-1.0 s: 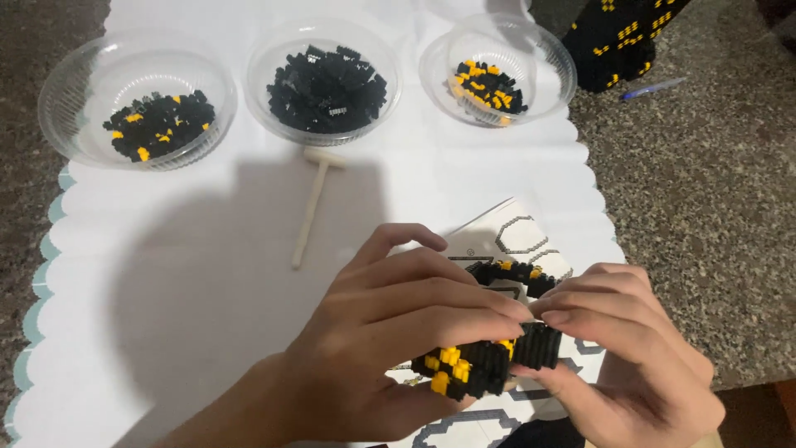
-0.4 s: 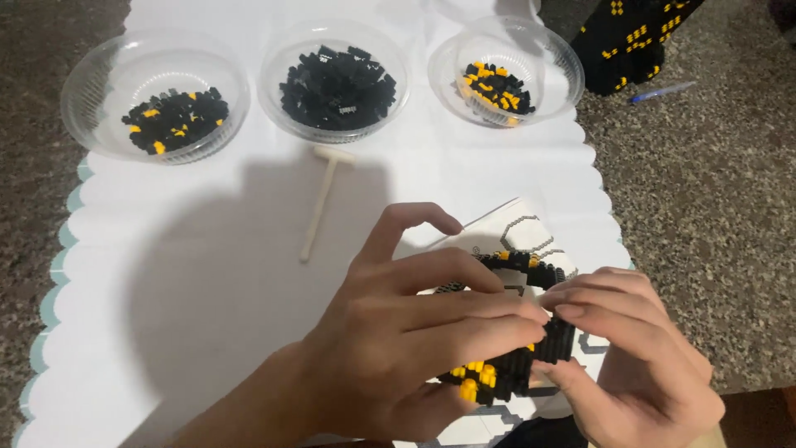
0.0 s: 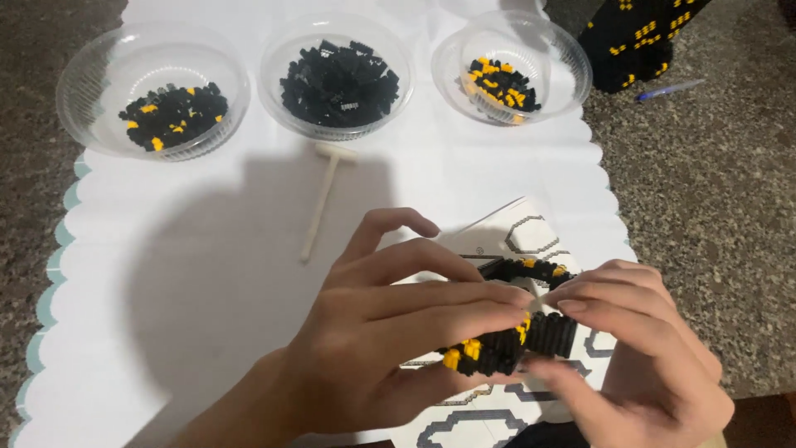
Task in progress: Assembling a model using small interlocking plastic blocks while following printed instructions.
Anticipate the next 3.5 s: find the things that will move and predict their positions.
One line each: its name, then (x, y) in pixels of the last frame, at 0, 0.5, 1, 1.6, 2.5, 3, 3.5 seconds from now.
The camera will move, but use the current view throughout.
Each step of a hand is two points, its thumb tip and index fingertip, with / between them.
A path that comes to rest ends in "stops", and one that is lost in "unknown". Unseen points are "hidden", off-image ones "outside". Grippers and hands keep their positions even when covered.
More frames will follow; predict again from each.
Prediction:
black and yellow block ring assembly: (510, 317) (500, 316) (508, 321) (492, 311) (481, 309) (461, 314) (473, 319)
left hand: (495, 365)/(519, 319) (467, 337)/(507, 321) (456, 353)/(484, 297) (468, 367)/(500, 314) (451, 329)/(460, 286) (469, 348)/(470, 294) (458, 352)/(464, 290)
right hand: (520, 361)/(566, 305) (507, 356)/(532, 302) (538, 360)/(555, 316) (537, 359)/(535, 308) (514, 356)/(552, 266) (498, 352)/(503, 303) (519, 361)/(512, 308)

